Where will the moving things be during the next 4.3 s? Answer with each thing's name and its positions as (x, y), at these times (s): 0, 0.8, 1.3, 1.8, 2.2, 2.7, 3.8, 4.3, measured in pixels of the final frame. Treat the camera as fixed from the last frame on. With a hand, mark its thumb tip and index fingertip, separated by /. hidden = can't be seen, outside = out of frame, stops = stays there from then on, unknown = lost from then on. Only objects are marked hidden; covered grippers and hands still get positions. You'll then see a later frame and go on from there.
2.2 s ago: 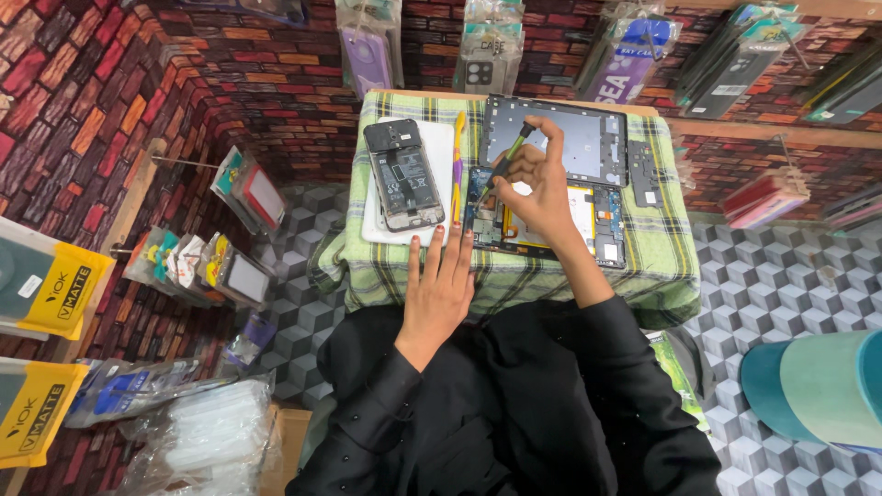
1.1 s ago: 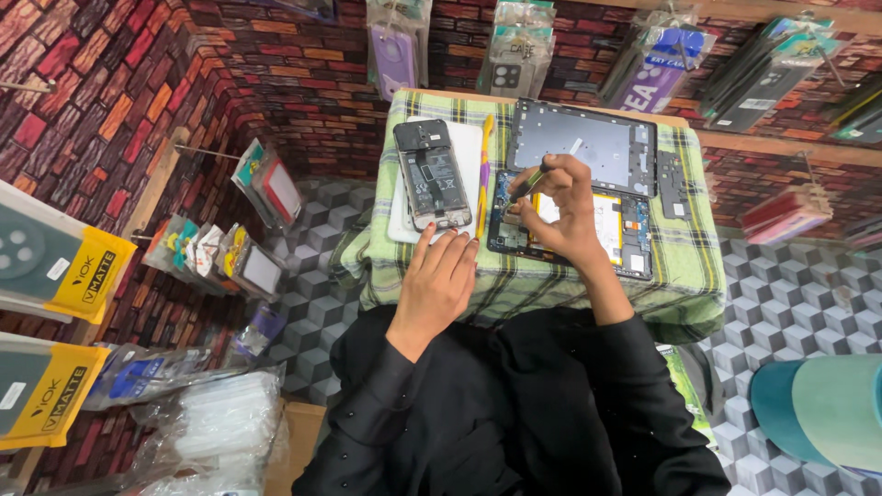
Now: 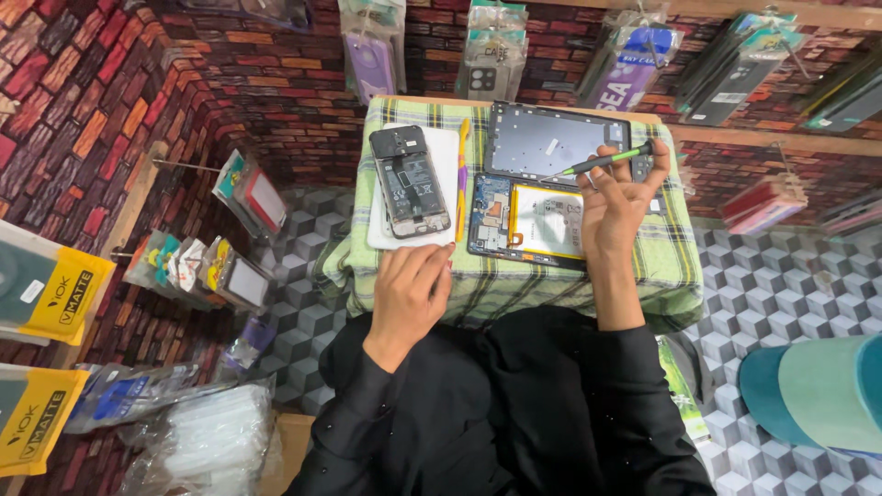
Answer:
green and black precision screwdriver: (595, 163) (568, 170) (561, 167) (553, 174) (539, 181) (536, 181) (533, 184) (520, 186)
left hand: (445, 267)/(450, 246) (464, 280)/(474, 249) (465, 280)/(473, 247) stops
right hand: (597, 174)/(659, 140) (576, 172)/(610, 137) (564, 169)/(599, 142) (553, 172)/(586, 148) (542, 178)/(576, 147) (534, 181)/(564, 151) (530, 185)/(559, 153) (513, 190)/(537, 149)

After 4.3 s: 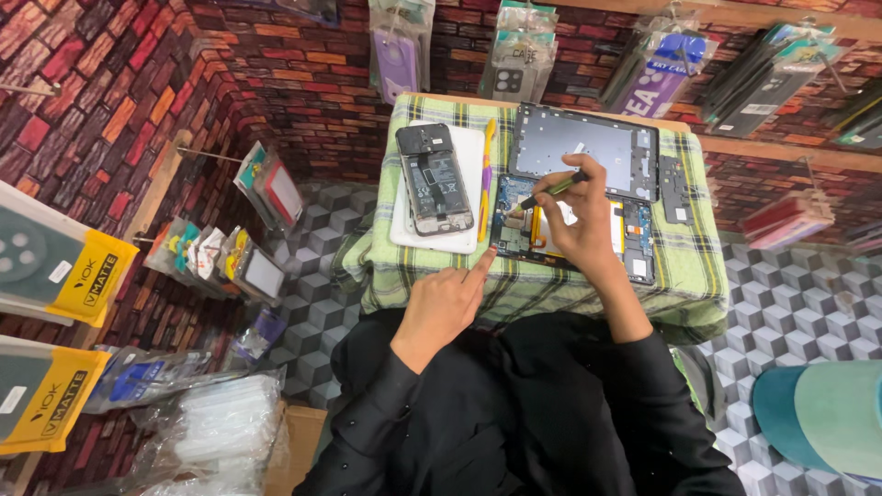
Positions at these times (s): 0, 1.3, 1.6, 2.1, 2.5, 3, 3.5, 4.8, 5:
green and black precision screwdriver: (544, 193) (525, 181) (531, 184) (532, 186) (540, 187) (610, 163) (597, 164) (560, 176) (558, 177)
right hand: (537, 196)/(564, 157) (507, 193)/(535, 151) (514, 196)/(550, 158) (516, 198)/(550, 161) (516, 200)/(563, 162) (593, 169)/(660, 150) (581, 173)/(643, 149) (546, 189)/(603, 148) (546, 189)/(601, 149)

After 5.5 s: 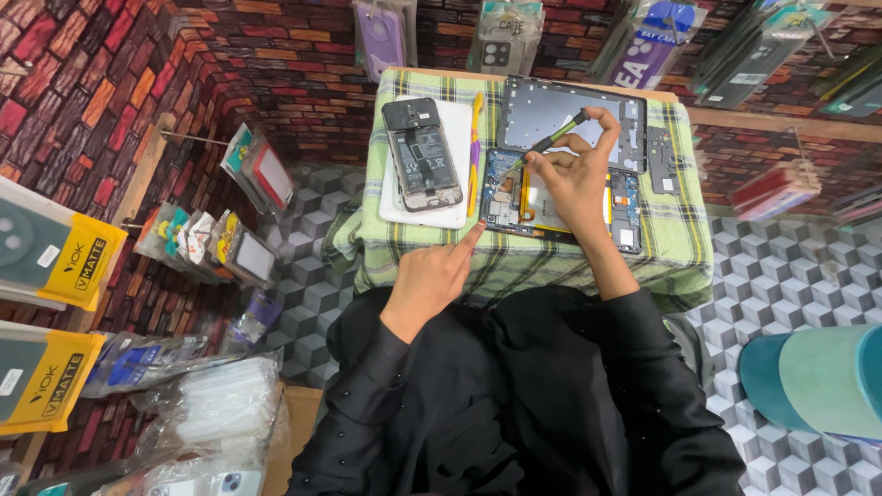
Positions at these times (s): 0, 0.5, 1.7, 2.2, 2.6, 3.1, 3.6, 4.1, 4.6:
green and black precision screwdriver: (544, 143) (543, 143) (543, 142) (541, 144) (541, 144) (534, 144) (509, 141) (502, 128) (503, 129)
right hand: (535, 156)/(586, 114) (534, 156)/(587, 113) (534, 155)/(585, 112) (533, 156)/(583, 113) (530, 157)/(583, 113) (522, 160)/(570, 111) (501, 150)/(527, 102) (494, 134)/(514, 88) (495, 143)/(514, 96)

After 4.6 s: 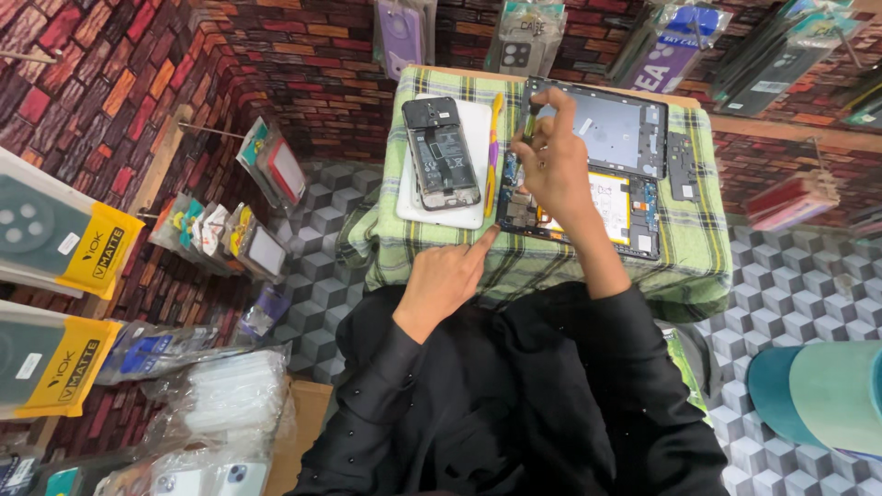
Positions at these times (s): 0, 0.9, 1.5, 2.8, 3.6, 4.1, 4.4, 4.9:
green and black precision screwdriver: (526, 134) (551, 142) (515, 140) (506, 146) (608, 131) (601, 136) (589, 133) (582, 136)
right hand: (517, 147)/(539, 101) (533, 148)/(576, 106) (510, 153)/(527, 109) (500, 155)/(508, 116) (603, 131)/(666, 111) (594, 137)/(654, 117) (582, 138)/(638, 118) (578, 139)/(630, 117)

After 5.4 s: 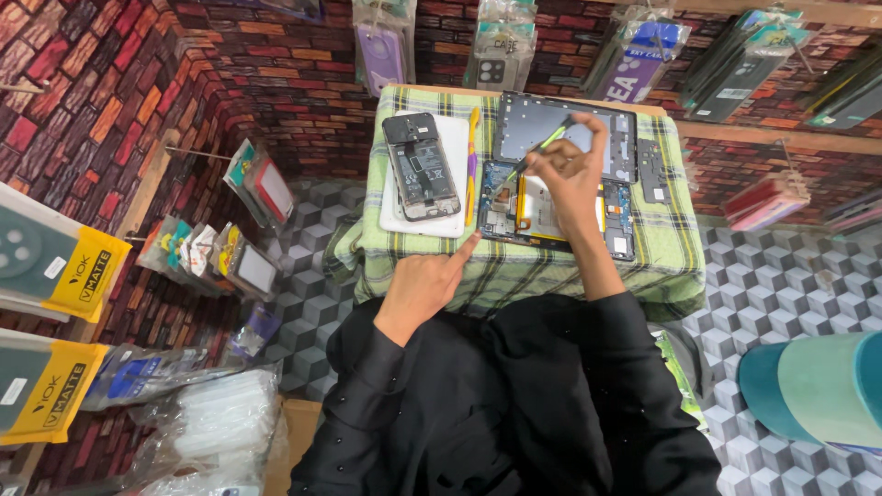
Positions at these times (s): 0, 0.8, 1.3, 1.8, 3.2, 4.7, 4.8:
green and black precision screwdriver: (533, 154) (509, 167) stops
right hand: (529, 158)/(573, 117) (501, 189)/(524, 136) stops

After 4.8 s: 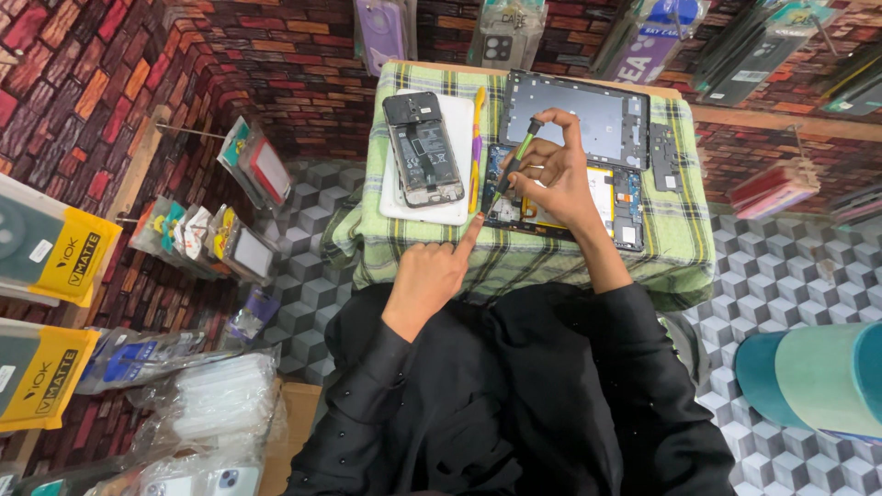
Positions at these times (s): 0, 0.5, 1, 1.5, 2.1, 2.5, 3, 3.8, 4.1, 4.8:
green and black precision screwdriver: (517, 157) (517, 158) (505, 177) (502, 180) (509, 181) (499, 180) (502, 178) (506, 181) (589, 167) (626, 164)
left hand: (460, 257)/(477, 214) (462, 257)/(473, 213) (461, 255)/(473, 211) (462, 258)/(472, 212) (462, 257)/(473, 212) (463, 256)/(472, 211) (463, 254)/(472, 211) (461, 258)/(479, 210) (460, 255)/(484, 214) (479, 272)/(500, 218)
right hand: (512, 178)/(539, 122) (512, 180)/(538, 124) (498, 195)/(523, 142) (489, 191)/(522, 148) (488, 188)/(531, 145) (481, 196)/(515, 154) (494, 193)/(522, 144) (487, 198)/(520, 152) (572, 171)/(645, 133) (614, 173)/(683, 137)

